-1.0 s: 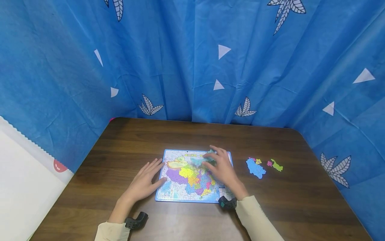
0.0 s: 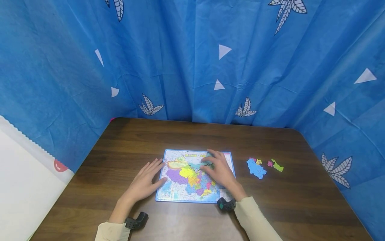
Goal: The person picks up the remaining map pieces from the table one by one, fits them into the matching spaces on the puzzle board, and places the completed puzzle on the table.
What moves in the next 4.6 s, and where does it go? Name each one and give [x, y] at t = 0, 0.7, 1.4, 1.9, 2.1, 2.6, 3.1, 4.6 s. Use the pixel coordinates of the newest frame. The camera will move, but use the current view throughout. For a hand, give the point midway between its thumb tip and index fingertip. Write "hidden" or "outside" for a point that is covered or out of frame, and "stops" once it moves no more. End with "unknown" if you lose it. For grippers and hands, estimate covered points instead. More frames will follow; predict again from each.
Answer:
right hand: [200, 166] [201, 167] [195, 171] stops

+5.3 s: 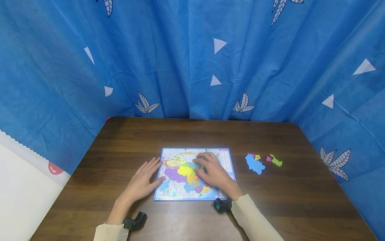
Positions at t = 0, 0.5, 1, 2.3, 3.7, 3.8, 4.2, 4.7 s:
right hand: [193, 167] [194, 167] [197, 164] [209, 160] [224, 154] [226, 153] [228, 153] [235, 152]

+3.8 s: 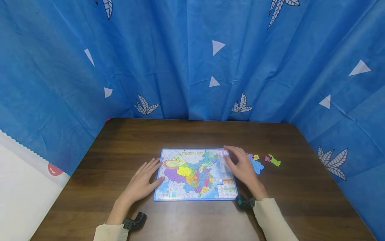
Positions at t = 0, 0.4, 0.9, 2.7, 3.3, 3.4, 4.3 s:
right hand: [224, 153] [227, 153] [234, 152] [247, 153] [249, 155] [250, 155] [250, 159]

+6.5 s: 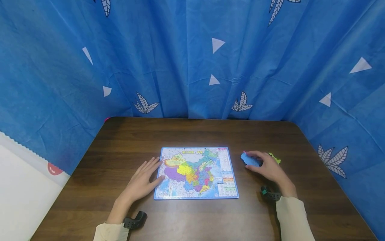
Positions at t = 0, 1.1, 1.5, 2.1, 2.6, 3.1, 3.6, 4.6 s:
large light blue map piece: [250, 160] [245, 160] [244, 160] [242, 160] [240, 157] [236, 156] [232, 153] [219, 150]
right hand: [247, 160] [244, 160] [242, 161] [240, 161] [238, 159] [235, 157] [230, 155] [219, 152]

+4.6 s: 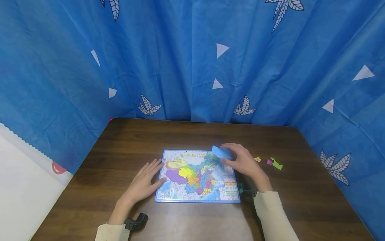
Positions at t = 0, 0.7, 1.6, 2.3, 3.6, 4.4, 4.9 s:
large light blue map piece: [221, 153] [213, 154] [203, 155] [195, 157] [181, 162] [176, 164] [175, 164]
right hand: [221, 155] [212, 156] [202, 157] [193, 159] [179, 163] [174, 166] [175, 165]

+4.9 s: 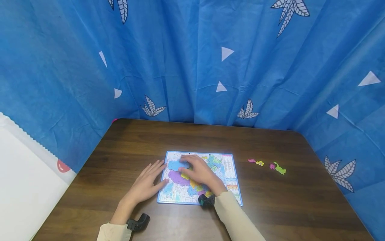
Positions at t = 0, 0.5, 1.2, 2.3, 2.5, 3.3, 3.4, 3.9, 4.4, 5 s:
right hand: [178, 166] [180, 164] [180, 165] [173, 172] [172, 173] [173, 173] [173, 172] [175, 170] [180, 169] [185, 168]

